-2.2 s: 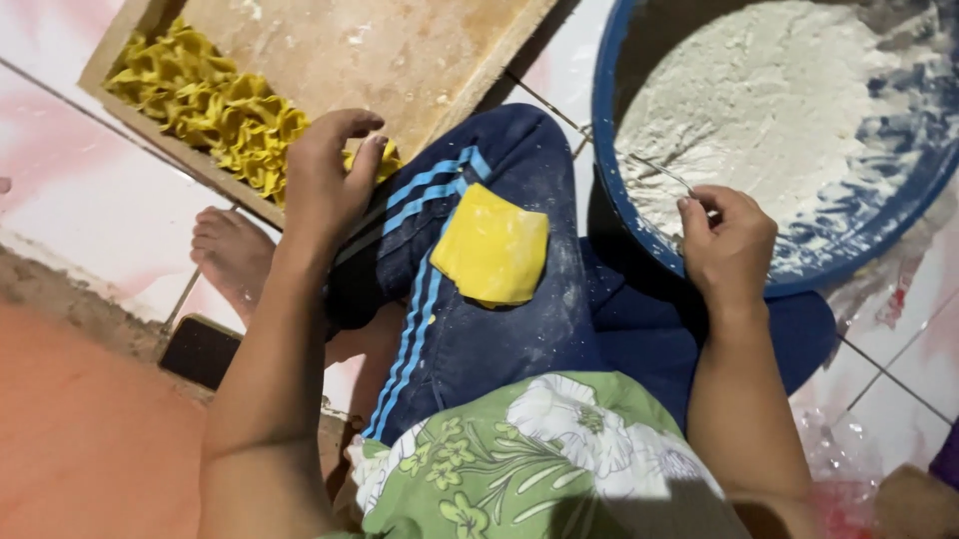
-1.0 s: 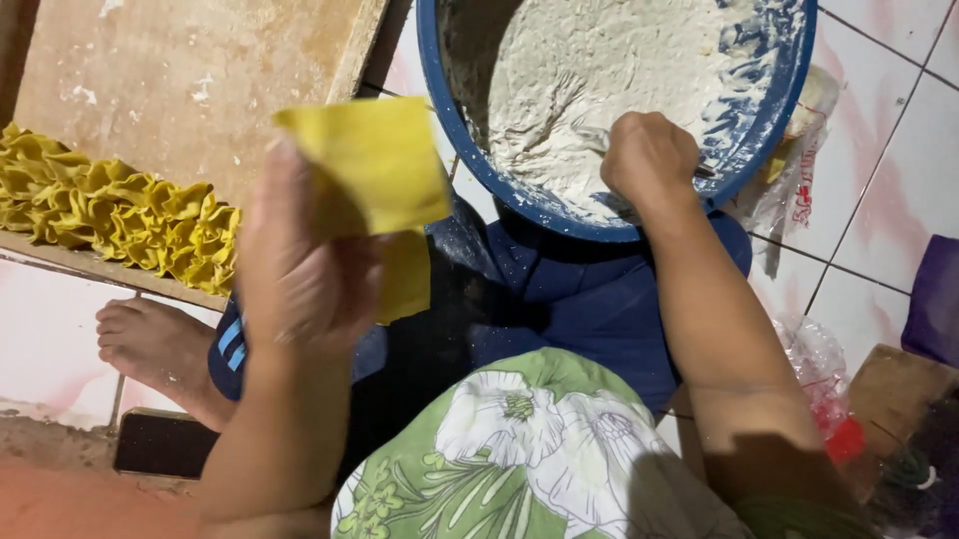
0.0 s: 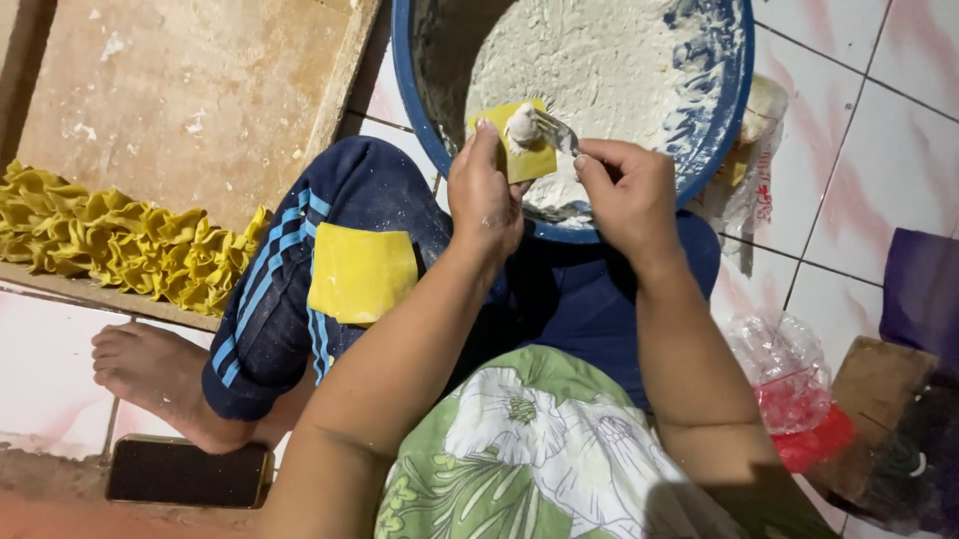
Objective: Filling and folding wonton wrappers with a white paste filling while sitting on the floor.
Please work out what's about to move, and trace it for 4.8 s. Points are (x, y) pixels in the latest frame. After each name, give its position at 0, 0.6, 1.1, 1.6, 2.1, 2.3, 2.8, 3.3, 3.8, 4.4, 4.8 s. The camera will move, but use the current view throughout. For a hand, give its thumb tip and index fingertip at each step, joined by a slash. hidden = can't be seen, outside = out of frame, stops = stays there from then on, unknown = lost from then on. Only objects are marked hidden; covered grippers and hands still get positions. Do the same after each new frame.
metal fork: (569, 144) (579, 184) (632, 183) (622, 186) (619, 200) (649, 181) (656, 190) (631, 202) (629, 191) (677, 184) (677, 184)
yellow wonton wrapper: (514, 142) (531, 155) (546, 159) (565, 197) (560, 215) (579, 194) (593, 195) (578, 201) (577, 204) (589, 192) (590, 207)
left hand: (480, 119)/(497, 113) (491, 141)/(515, 130) (514, 134)/(535, 129) (566, 149)/(577, 190) (575, 158)/(587, 199) (553, 156)/(590, 177) (601, 194)/(608, 178) (588, 205)/(591, 186) (588, 190)/(588, 182) (583, 186)/(593, 175) (588, 200)/(594, 192)
right hand: (584, 163)/(574, 148) (593, 200)/(595, 179) (600, 200)/(620, 171) (602, 184)/(606, 180) (594, 211)/(603, 211) (608, 196)/(623, 192) (603, 190)/(618, 194) (606, 197)/(610, 194) (604, 187)/(611, 189) (643, 196)/(635, 186) (635, 199)/(638, 203)

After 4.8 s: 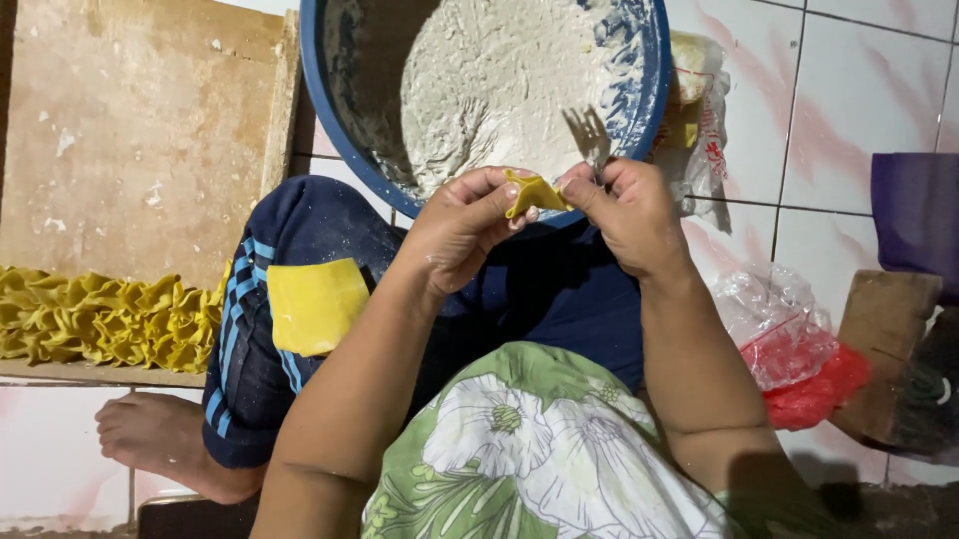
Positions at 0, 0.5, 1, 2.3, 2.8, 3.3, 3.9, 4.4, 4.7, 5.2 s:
metal fork: (598, 154) (598, 152) (586, 152) (577, 131) (508, 160) (501, 163) (504, 162) (557, 136) (545, 133) (524, 162)
yellow wonton wrapper: (535, 193) (540, 196) (536, 186) (499, 169) (184, 201) (194, 281) hidden hidden hidden hidden
yellow wonton wrapper: (316, 305) (316, 305) (316, 305) (316, 305) (316, 305) (316, 305) (316, 305) (321, 307) (321, 310) (215, 300)
left hand: (516, 188)/(525, 178) (522, 195)/(527, 185) (526, 190)/(522, 176) (494, 187)/(492, 140) (202, 200)/(167, 179) (182, 282)/(174, 278) (187, 287)/(177, 271) (349, 342)/(348, 334) (339, 345)/(335, 331) (144, 318)/(165, 302)
right hand: (560, 178)/(566, 181) (554, 176)/(560, 173) (552, 173)/(545, 165) (559, 160)/(543, 145) (521, 173)/(514, 162) (518, 175)/(511, 167) (508, 173)/(506, 160) (571, 150)/(572, 143) (581, 143)/(580, 146) (545, 165)/(542, 170)

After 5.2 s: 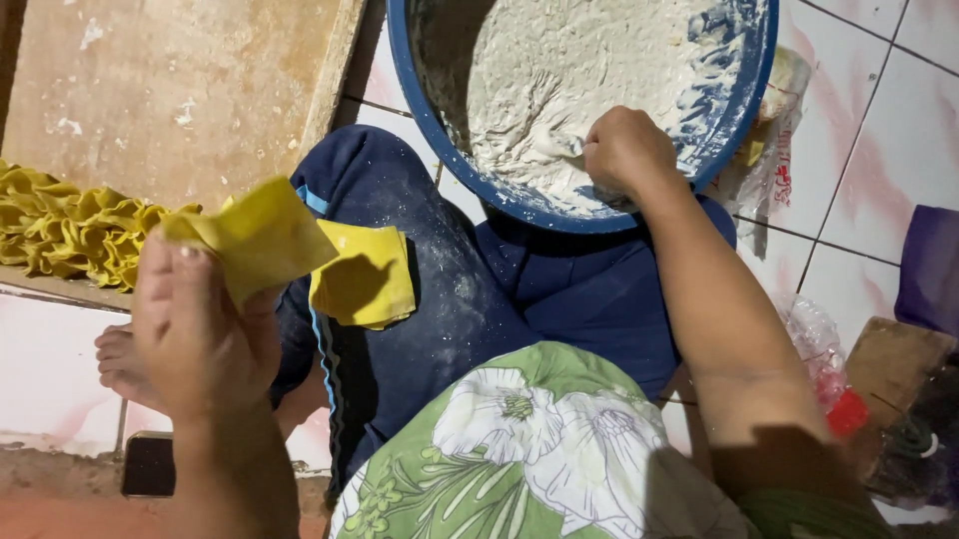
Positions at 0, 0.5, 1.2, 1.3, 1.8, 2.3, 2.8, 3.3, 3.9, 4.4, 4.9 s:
metal fork: (577, 147) (575, 148) (540, 165) (543, 167) (556, 176) (610, 128) (567, 131) (609, 101) (597, 154) (651, 133) (615, 33)
yellow wonton wrapper: (258, 240) (463, 137) (502, 153) (506, 155) (505, 158) (467, 135) (467, 136) (487, 148) (524, 194) (567, 115) (556, 72)
left hand: (191, 247)/(214, 234) (418, 129)/(410, 115) (463, 143)/(490, 129) (464, 144)/(490, 130) (456, 143)/(483, 131) (419, 126)/(445, 117) (423, 129)/(441, 118) (443, 134)/(462, 137) (485, 148)/(510, 167) (541, 67)/(564, 74) (543, 28)/(565, 69)
right hand: (598, 154)/(593, 159) (602, 155)/(592, 150) (563, 184)/(557, 160) (565, 188)/(562, 165) (579, 191)/(571, 170) (629, 139)/(625, 140) (591, 129)/(584, 137) (632, 125)/(618, 116) (631, 156)/(621, 153) (605, 129)/(611, 119) (576, 48)/(583, 45)

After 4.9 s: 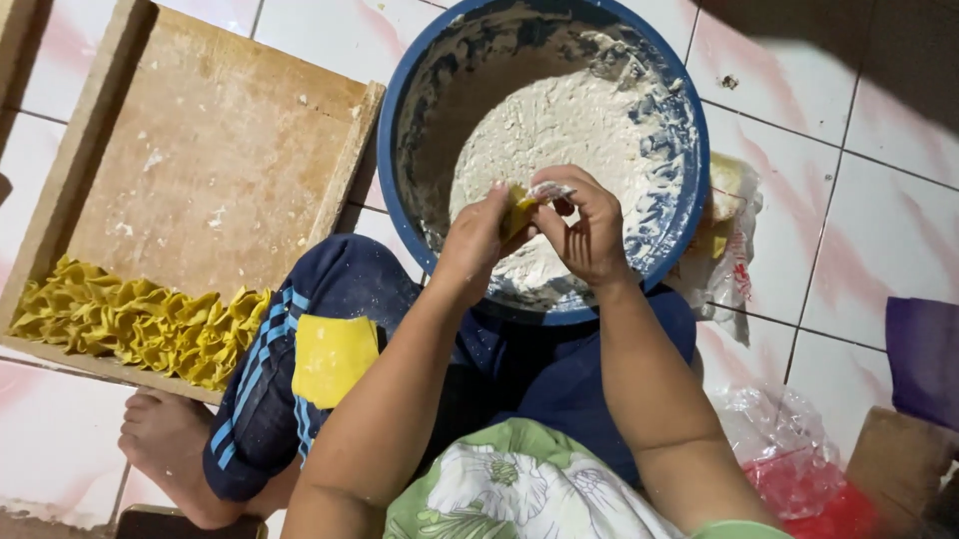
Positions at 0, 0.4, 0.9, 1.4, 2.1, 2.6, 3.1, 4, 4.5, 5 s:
metal fork: (553, 192) (568, 220) (615, 204) (586, 229) (582, 241) (608, 218) (600, 203) (588, 196) (593, 205) (579, 207)
yellow wonton wrapper: (518, 210) (528, 226) (545, 206) (542, 219) (536, 226) (542, 217) (545, 227) (541, 225) (544, 225) (540, 216)
left hand: (501, 183)/(525, 208) (511, 183)/(536, 214) (525, 204)/(538, 194) (540, 214)/(540, 204) (536, 220)/(533, 213) (526, 210)/(529, 201) (534, 218)/(535, 207) (533, 220)/(531, 213) (536, 226)/(533, 216) (529, 219)/(531, 201)
right hand: (523, 202)/(528, 200) (527, 226)/(529, 212) (550, 208)/(559, 199) (534, 223)/(546, 211) (535, 225)/(543, 215) (571, 207)/(562, 203) (568, 226)/(566, 219) (562, 213)/(557, 217) (560, 209)/(559, 210) (536, 222)/(546, 204)

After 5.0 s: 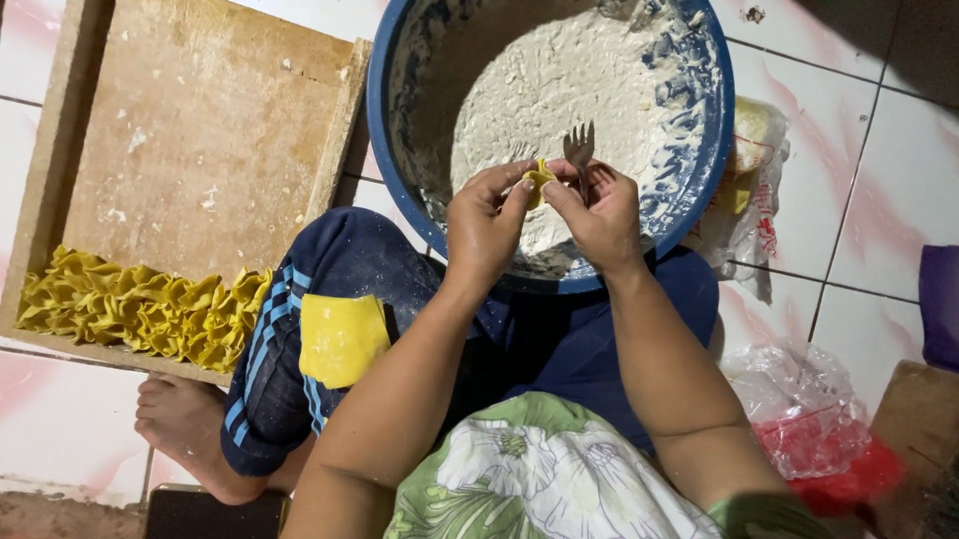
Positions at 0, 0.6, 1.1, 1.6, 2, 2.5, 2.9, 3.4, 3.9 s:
metal fork: (581, 168) (584, 168) (586, 168) (611, 151) (580, 151) (561, 153) (556, 156) (547, 156) (561, 152)
yellow wonton wrapper: (539, 180) (547, 171) (552, 176) (524, 175) (481, 169) (124, 238) (192, 264) hidden hidden
left hand: (529, 183)/(530, 163) (531, 186)/(538, 158) (540, 196)/(546, 157) (522, 189)/(516, 145) (485, 171)/(482, 144) (126, 238)/(113, 239) (188, 266)/(174, 266) (210, 287)/(212, 282) (366, 370)/(356, 349)
right hand: (536, 186)/(546, 166) (538, 185)/(553, 167) (552, 181)/(556, 168) (583, 151)/(579, 155) (565, 156)/(565, 165) (546, 159)/(543, 157) (539, 161)/(544, 166) (544, 169)/(542, 159) (581, 172)/(572, 155)

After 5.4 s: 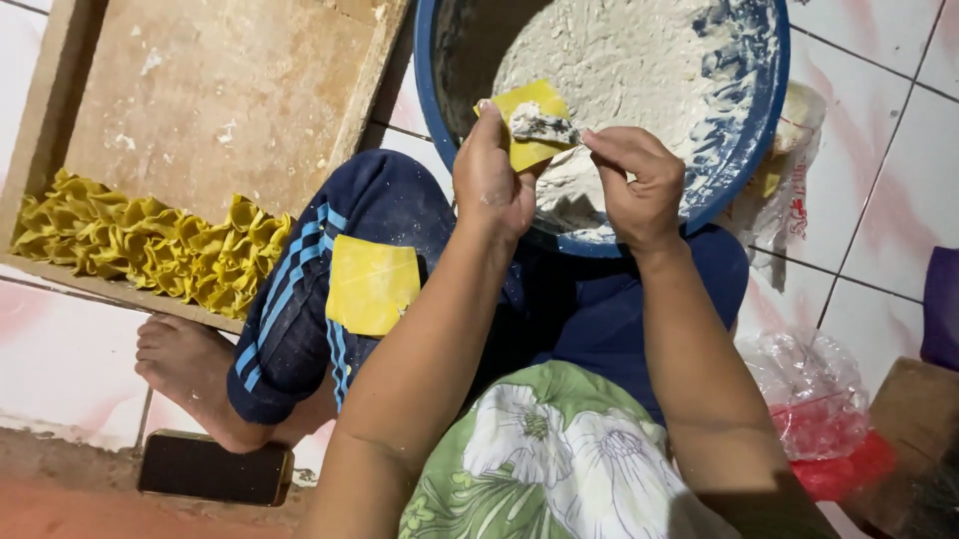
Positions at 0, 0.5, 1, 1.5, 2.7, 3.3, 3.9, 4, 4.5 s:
metal fork: (566, 135) (615, 158) (583, 170) (596, 150) (571, 125) (543, 141) (585, 141) (579, 150) (571, 170)
yellow wonton wrapper: (529, 124) (484, 98) (493, 99) (491, 100) (481, 108) (518, 120) (526, 122) (542, 131) (559, 150)
left hand: (481, 108)/(514, 103) (432, 94)/(464, 83) (448, 95)/(477, 82) (449, 94)/(480, 80) (434, 95)/(462, 97) (456, 111)/(479, 106) (476, 107)/(488, 102) (491, 110)/(511, 110) (531, 119)/(554, 149)
right hand: (599, 161)/(583, 138) (633, 154)/(629, 152) (606, 173)/(597, 171) (618, 157)/(619, 160) (590, 146)/(579, 133) (578, 153)/(559, 144) (571, 156)/(589, 149) (562, 164)/(576, 150) (566, 156)/(562, 158)

